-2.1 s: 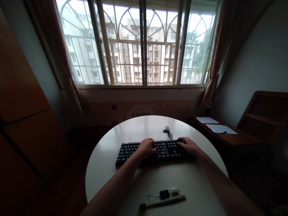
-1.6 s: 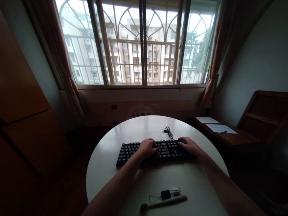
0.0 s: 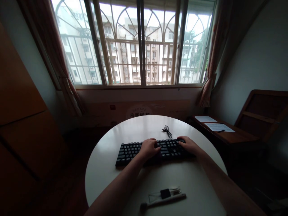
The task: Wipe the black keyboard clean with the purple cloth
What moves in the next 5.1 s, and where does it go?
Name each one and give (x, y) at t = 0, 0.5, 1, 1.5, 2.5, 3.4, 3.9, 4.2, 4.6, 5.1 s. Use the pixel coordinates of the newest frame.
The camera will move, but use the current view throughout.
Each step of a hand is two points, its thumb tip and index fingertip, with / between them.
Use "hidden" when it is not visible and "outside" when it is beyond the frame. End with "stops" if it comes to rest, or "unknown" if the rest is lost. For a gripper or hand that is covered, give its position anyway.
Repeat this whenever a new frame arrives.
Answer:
purple cloth: (158, 154) (157, 155) (158, 154) (159, 155) (163, 152) (163, 153) (159, 153) (164, 149) (165, 144) (186, 133)
left hand: (160, 148)/(158, 147) (158, 149)/(157, 147) (160, 148)/(160, 147) (160, 148)/(160, 148) (164, 148)/(161, 146) (167, 148)/(161, 146) (161, 148)/(160, 146) (163, 141)/(163, 139) (168, 139)/(167, 137) (150, 139)/(149, 137)
right hand: (179, 142)/(177, 139) (179, 142)/(177, 139) (179, 142)/(177, 139) (178, 141)/(176, 138) (179, 142)/(176, 138) (178, 141)/(176, 138) (179, 141)/(177, 137) (175, 137)/(171, 134) (168, 145)/(165, 143) (183, 134)/(183, 134)

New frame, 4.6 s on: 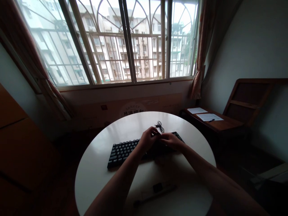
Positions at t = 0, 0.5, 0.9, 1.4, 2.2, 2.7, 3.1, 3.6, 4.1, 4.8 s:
purple cloth: (157, 141) (177, 127) (160, 140) (167, 137) (173, 136) (172, 136) (172, 136) (178, 137) stops
left hand: (159, 136)/(158, 134) (142, 137)/(141, 135) (144, 140)/(144, 138) stops
right hand: (159, 141)/(156, 139) (174, 128)/(174, 128) (162, 145)/(161, 146) (170, 139)/(171, 142) (175, 142)/(172, 140) (175, 142)/(172, 140) (176, 141)/(172, 140) (180, 136)/(177, 134) (177, 140)/(175, 138) (177, 140)/(174, 138)

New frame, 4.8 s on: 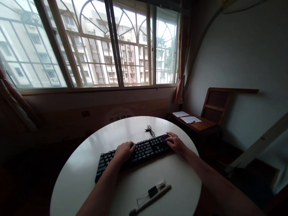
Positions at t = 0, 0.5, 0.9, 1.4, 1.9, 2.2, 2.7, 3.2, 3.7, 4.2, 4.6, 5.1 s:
purple cloth: (166, 139) (168, 138) (171, 137) (168, 138) (173, 137) (171, 140) (173, 137) (171, 136) (175, 145) (175, 134) (162, 143) (170, 137)
right hand: (168, 142)/(165, 141) (169, 139)/(167, 138) (174, 134)/(172, 134) (169, 140)/(168, 140) (176, 132)/(174, 132) (170, 139)/(168, 138) (177, 132)/(174, 134) (170, 137)/(167, 133) (178, 147)/(173, 142) (177, 128)/(175, 126) (160, 137)/(156, 139) (168, 133)/(167, 133)

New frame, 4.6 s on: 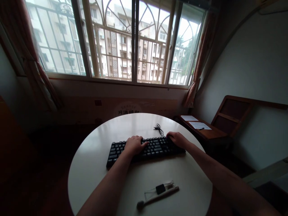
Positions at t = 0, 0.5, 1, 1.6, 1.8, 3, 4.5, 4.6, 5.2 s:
purple cloth: (172, 142) (180, 138) (172, 142) (172, 142) (172, 143) (186, 170) (176, 146) (174, 143) (187, 160)
right hand: (170, 136)/(166, 137) (179, 133)/(177, 134) (170, 138)/(166, 139) (171, 138)/(168, 141) (172, 141)/(169, 145) (187, 167)/(184, 166) (169, 139)/(169, 138) (169, 136)/(169, 135) (179, 153)/(180, 151)

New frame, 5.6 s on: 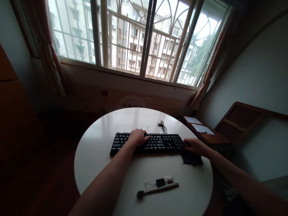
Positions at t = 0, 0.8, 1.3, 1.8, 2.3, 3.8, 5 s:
purple cloth: (192, 158) (188, 157) (171, 158) (157, 161) (158, 161) (111, 154) (125, 133)
left hand: (151, 137)/(146, 135) (152, 137)/(146, 135) (152, 137)/(146, 135) (150, 132)/(146, 135) (125, 127)/(123, 131) unknown
right hand: (186, 149)/(186, 148) (180, 149)/(183, 150) (163, 150)/(166, 150) (148, 151)/(153, 150) (150, 153)/(152, 151) (112, 142)/(114, 135) (128, 132)/(124, 133)

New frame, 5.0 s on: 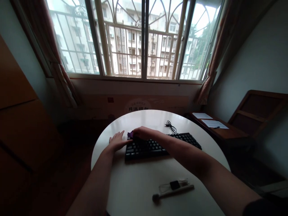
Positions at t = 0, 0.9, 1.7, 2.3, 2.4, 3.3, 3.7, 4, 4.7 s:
purple cloth: (134, 137) (174, 133) (170, 135) (178, 140) (178, 141) (166, 150) (139, 138) (117, 153) (118, 160)
left hand: (130, 140)/(124, 131) (132, 140)/(130, 139) (144, 143)/(141, 136) (144, 143)/(141, 136) (144, 143)/(141, 135) (164, 141)/(163, 140) (135, 126)/(135, 125) (122, 136)/(119, 137) (131, 150)/(124, 156)
right hand: (136, 136)/(133, 137) (182, 131)/(177, 131) (174, 135)/(169, 129) (183, 148)/(174, 141) (183, 150)/(174, 143) (162, 139)/(158, 136) (175, 130)/(171, 126) (187, 121)/(184, 120) (192, 127)/(190, 125)

